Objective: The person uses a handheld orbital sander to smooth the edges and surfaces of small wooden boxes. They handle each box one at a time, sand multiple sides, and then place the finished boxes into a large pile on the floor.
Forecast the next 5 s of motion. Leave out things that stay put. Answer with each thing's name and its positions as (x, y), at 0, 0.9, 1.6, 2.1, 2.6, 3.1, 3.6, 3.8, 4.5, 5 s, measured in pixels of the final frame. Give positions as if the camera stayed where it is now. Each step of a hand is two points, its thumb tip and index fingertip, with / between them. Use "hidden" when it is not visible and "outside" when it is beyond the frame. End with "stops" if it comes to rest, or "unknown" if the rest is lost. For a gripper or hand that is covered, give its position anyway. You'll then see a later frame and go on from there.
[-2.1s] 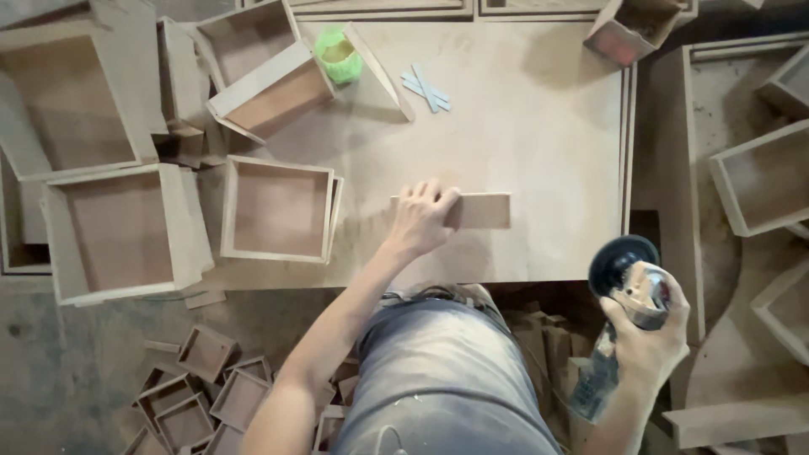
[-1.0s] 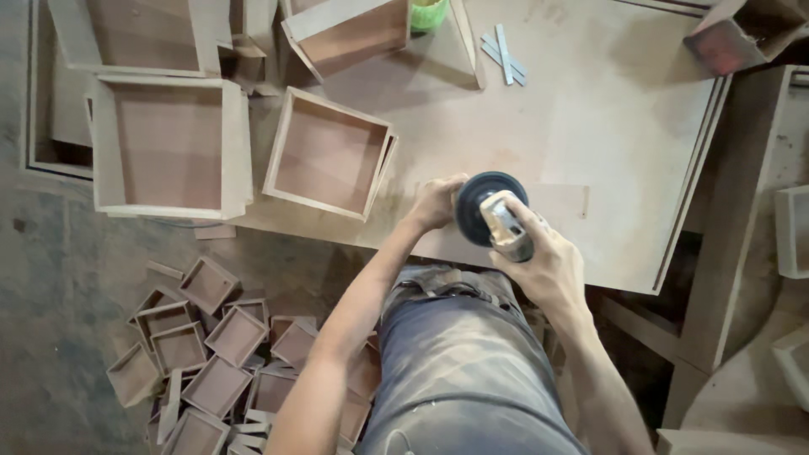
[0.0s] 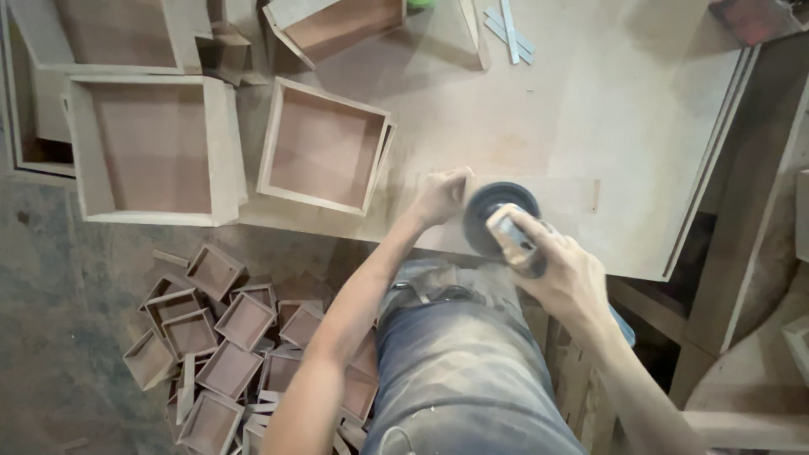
handheld sander with black disc: (513, 236) (562, 237) (594, 223) (569, 226) (548, 232) (582, 219) (530, 234) (492, 237) (687, 323) (668, 297)
small shallow wooden box: (531, 201) (532, 200) (514, 200) (499, 197) (497, 199) (498, 198) (504, 199) (507, 197) (519, 198) (507, 190)
left hand: (465, 193)/(472, 180) (470, 199)/(472, 180) (464, 195)/(467, 183) (464, 200)/(461, 185) (463, 200)/(460, 184) (461, 198)/(459, 185) (463, 199)/(462, 184) (454, 193)/(461, 183) (466, 203)/(469, 184) (480, 199)/(495, 168)
right hand: (515, 265)/(519, 206) (542, 266)/(578, 210) (566, 247)/(612, 197) (541, 247)/(587, 203) (519, 251)/(567, 209) (554, 238)/(603, 194) (505, 256)/(545, 212) (479, 251)/(502, 213) (651, 318)/(729, 309) (632, 298)/(711, 275)

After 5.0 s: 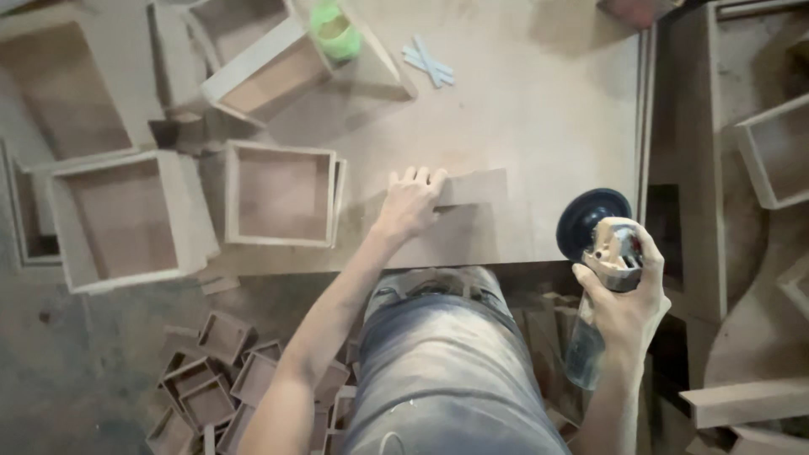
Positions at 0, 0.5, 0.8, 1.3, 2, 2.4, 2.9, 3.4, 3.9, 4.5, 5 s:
handheld sander with black disc: (605, 259) (449, 223) (412, 216) (539, 200) (600, 255) (509, 227) (582, 243) (487, 194) (430, 160) (513, 169) (526, 275)
small shallow wooden box: (450, 196) (463, 187) (455, 188) (461, 188) (440, 198) (440, 192) (453, 173) (460, 182) (464, 184) (447, 190) (452, 178)
left hand: (429, 209)/(434, 178) (404, 192)/(406, 181) (405, 191)/(407, 181) (402, 195)/(406, 182) (442, 209)/(447, 184) (389, 204)/(397, 187) (410, 205)/(419, 194) (438, 225)/(426, 239) (429, 236)/(428, 248) (424, 232)/(418, 246) (419, 183)/(405, 158)
right hand: (575, 267)/(636, 229) (446, 250)/(451, 194) (417, 244)/(407, 190) (524, 226)/(550, 168) (573, 264)/(629, 227) (495, 250)/(525, 193) (557, 257)/(614, 222) (477, 216)/(494, 168) (430, 182)/(424, 143) (503, 192)/(521, 148) (506, 286)/(541, 260)

